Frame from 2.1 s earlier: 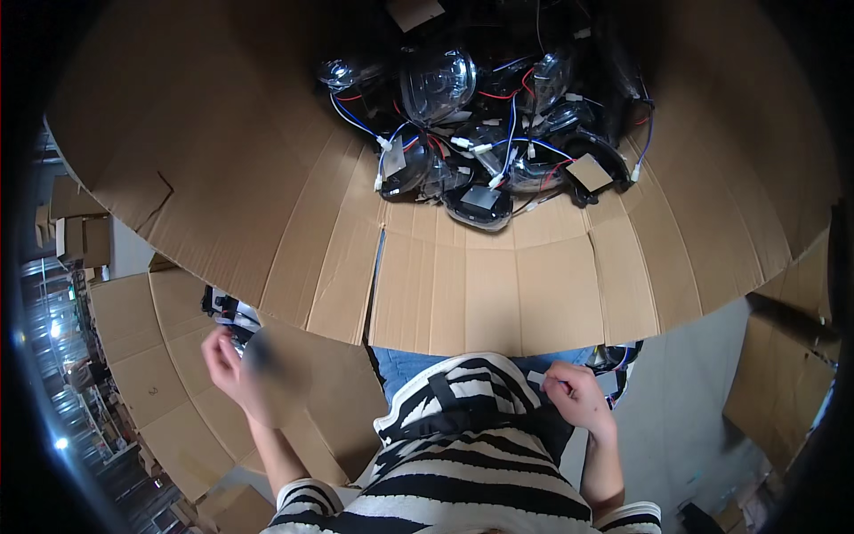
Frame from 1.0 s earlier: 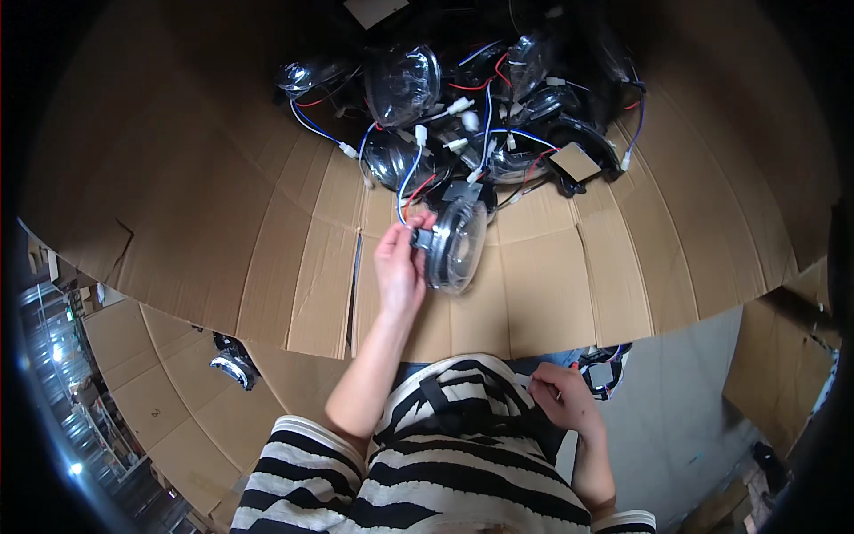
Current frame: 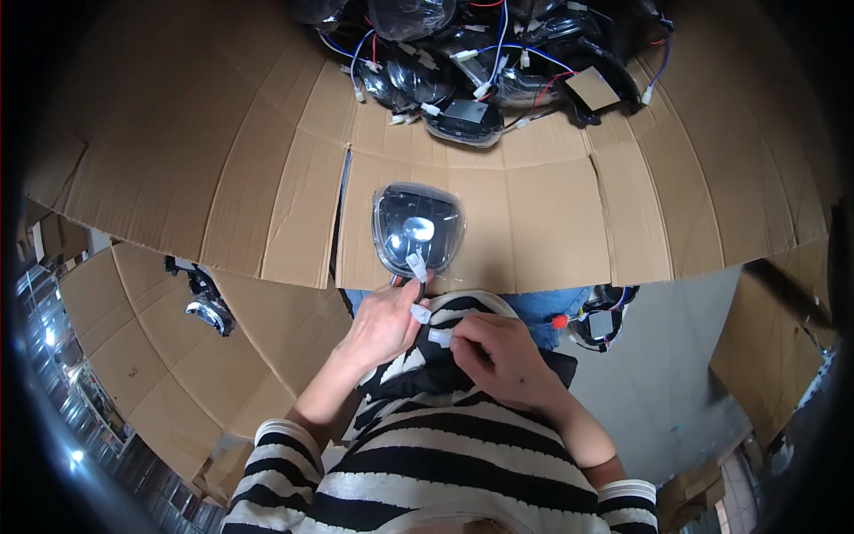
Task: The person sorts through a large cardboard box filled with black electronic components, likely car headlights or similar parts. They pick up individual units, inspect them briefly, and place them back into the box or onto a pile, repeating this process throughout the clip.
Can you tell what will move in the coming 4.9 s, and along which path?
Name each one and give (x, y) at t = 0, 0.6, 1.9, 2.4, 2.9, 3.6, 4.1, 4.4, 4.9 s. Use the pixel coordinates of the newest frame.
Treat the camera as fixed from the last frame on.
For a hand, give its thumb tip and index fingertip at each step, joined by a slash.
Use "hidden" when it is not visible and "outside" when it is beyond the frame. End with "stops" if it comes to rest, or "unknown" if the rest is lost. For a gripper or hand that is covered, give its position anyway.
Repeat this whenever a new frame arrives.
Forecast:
black headlight with clear lens and wires: (418, 231) (422, 220) (433, 215) (440, 229) (439, 228) (215, 308) (208, 306) stops
black headlight with clear lens and wires: (320, 9) (320, 9) (320, 9) (320, 9) (320, 9) (320, 9) (320, 9) (320, 9) (339, 21)
white test plug on power lead: (442, 338) (450, 321) (476, 348) (475, 358) (487, 350) (491, 344) (494, 340) (492, 336) (490, 330)
left hand: (422, 308)/(424, 275) (427, 316)/(438, 283) (431, 339)/(435, 362) (441, 353)/(429, 372) (418, 362)/(409, 377) (183, 295)/(180, 292) (401, 117)/(413, 95) (401, 106)/(402, 103) (398, 30)/(404, 28)
right hand: (457, 347)/(464, 344) (470, 326)/(474, 327) (494, 353)/(498, 352) (493, 364)/(497, 362) (501, 356)/(504, 353) (503, 347)/(507, 344) (508, 346)/(509, 344) (508, 338)/(506, 342) (502, 337)/(502, 333)

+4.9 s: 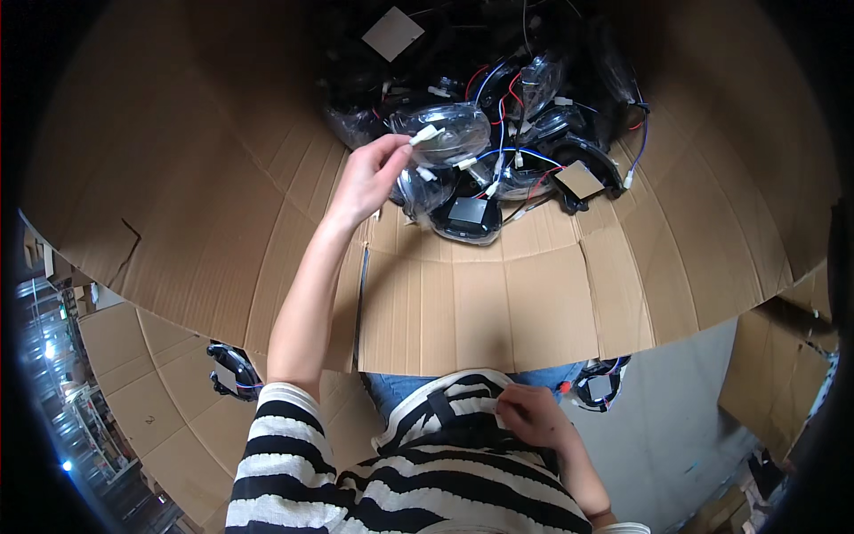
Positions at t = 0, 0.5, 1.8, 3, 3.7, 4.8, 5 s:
black headlight with clear lens and wires: (355, 125) (397, 154) (471, 317) (478, 322) (566, 337) (564, 318) (561, 315)
white test plug on power lead: (491, 406) (494, 404) (493, 427) (530, 367) hidden (582, 432) (580, 425)
left hand: (409, 150)/(414, 145) (349, 165)/(375, 145) (463, 423)/(460, 428) (423, 271)/(450, 272) (582, 417)/(586, 407) (562, 426)/(555, 423) (568, 421)/(560, 419)
right hand: (501, 411)/(501, 408) (508, 409)/(508, 406) (508, 434)/(514, 432) (535, 376)/(528, 374) (560, 428)/(558, 423) (590, 439)/(591, 437) (591, 432)/(589, 433)

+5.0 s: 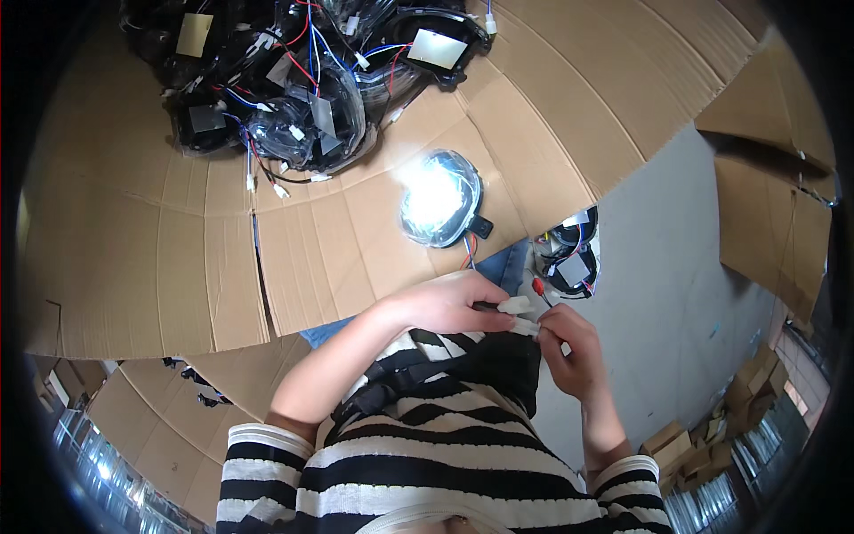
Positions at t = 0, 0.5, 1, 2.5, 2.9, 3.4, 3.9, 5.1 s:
black headlight with clear lens and wires: (440, 198) (326, 288) (177, 370) (190, 371) (190, 371) (190, 371) hidden hidden
black headlight with clear lens and wires: (331, 121) (331, 121) (331, 121) (341, 226) (275, 265) (412, 184) (448, 194) (445, 190)
white test plug on power lead: (528, 327) (522, 318) (457, 335) (438, 329) (428, 357) (478, 376) (582, 313) (570, 304)
left hand: (507, 326)/(499, 326) (207, 467)/(225, 425) (157, 405)/(155, 400) (263, 281)/(280, 260) (208, 279)/(207, 245) (514, 275)/(513, 263) (540, 287)/(554, 263) (525, 280)/(560, 251)
right hand: (547, 333)/(544, 335) (534, 327)/(526, 321) (472, 337)/(473, 332) (449, 329)/(450, 326) (438, 351)/(437, 348) (495, 379)/(490, 370) (588, 321)/(588, 318) (575, 311)/(573, 314)

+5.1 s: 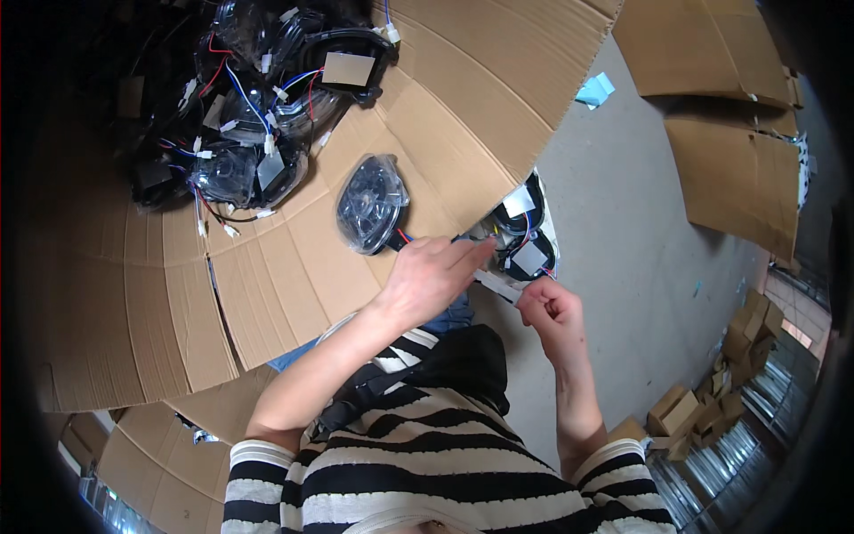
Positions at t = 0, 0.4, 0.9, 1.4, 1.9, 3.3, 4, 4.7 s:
black headlight with clear lens and wires: (372, 204) (373, 207) (368, 216) (370, 216) (361, 208) (298, 250) (163, 420) hidden
white test plug on power lead: (512, 294) (509, 290) (552, 330) (528, 322) (524, 317) (526, 282) (455, 309) (468, 307)
left hand: (463, 278)/(491, 243) (470, 281)/(491, 254) (460, 291)/(477, 279) (444, 306)/(457, 304) (440, 306)/(453, 296) (250, 353)/(245, 321) (157, 430)/(148, 427) (308, 70)/(316, 77)
right hand: (519, 301)/(518, 304) (517, 296)/(516, 303) (562, 330)/(562, 331) (537, 323)/(535, 323) (535, 319)/(532, 322) (539, 290)/(536, 294) (466, 310)/(465, 311) (480, 310)/(478, 310)

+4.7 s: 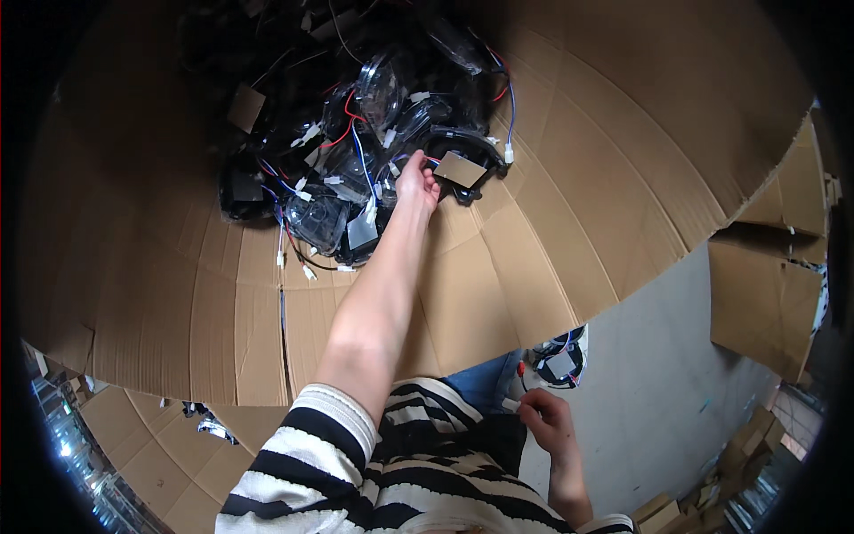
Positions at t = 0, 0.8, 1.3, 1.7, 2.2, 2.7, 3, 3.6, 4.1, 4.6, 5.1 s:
black headlight with clear lens and wires: (463, 164) (375, 316) (287, 317) (414, 280) (318, 332) (347, 359) (347, 359) (339, 345) (338, 341) (339, 338) (285, 407)
white test plug on power lead: (511, 405) (483, 412) (473, 422) (477, 421) (432, 431) (383, 424) (385, 428) (395, 427) (398, 421) (404, 421) (435, 407)
left hand: (420, 150)/(426, 160) (293, 322)/(303, 321) (235, 276)/(252, 238) (324, 251)/(343, 230) (339, 385)/(352, 386) (362, 428)/(369, 436) (367, 426)/(365, 439) (357, 417)/(366, 407) (360, 419)/(367, 408) (362, 419)/(369, 408) (180, 493)/(170, 472)
right hand: (520, 409)/(518, 408) (496, 415)/(496, 413) (485, 422)/(485, 423) (489, 421)/(491, 422) (444, 433)/(445, 431) (393, 422)/(395, 420) (400, 425)/(401, 424) (407, 428)/(409, 425) (409, 421)/(412, 422) (414, 420)/(418, 421) (443, 406)/(442, 408)

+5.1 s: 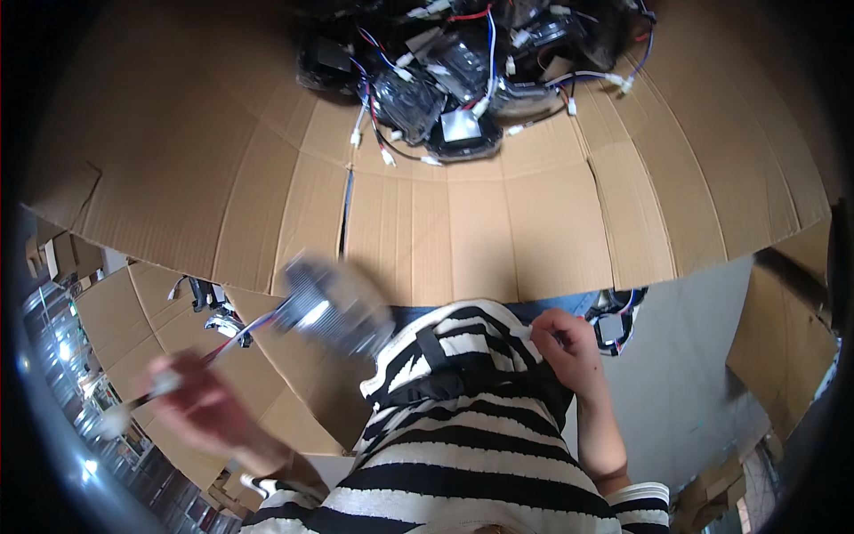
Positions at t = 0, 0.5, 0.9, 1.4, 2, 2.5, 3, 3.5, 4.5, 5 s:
black headlight with clear lens and wires: (334, 307) (229, 328) stops
black headlight with clear lens and wires: (408, 104) (408, 104) (408, 104) (408, 104) (452, 131) (459, 131) (459, 132) (414, 114) (449, 271) (452, 274)
black headlight with clear lens and wires: (328, 63) (328, 63) (328, 63) (323, 71) (480, 182) (491, 177) stops
white test plug on power lead: (522, 332) (508, 330) (509, 332) (513, 330) (518, 328) (511, 335) (508, 336) (506, 338) (518, 385) (497, 382)
left hand: (169, 415)/(159, 384) (198, 323)/(187, 315) (366, 134)/(333, 116) (378, 123)/(379, 132) (402, 180)/(402, 179) (388, 180)/(402, 165) (373, 98)/(397, 83) (348, 71)/(386, 68) (456, 388)/(447, 386) (465, 388)/(456, 392)
right hand: (532, 333)/(530, 334) (521, 332)/(521, 333) (524, 332)/(523, 331) (530, 328)/(528, 325) (530, 328)/(530, 328) (524, 336)/(524, 336) (523, 337)/(522, 337) (520, 339)/(520, 338) (532, 382)/(532, 376) (508, 382)/(512, 379)

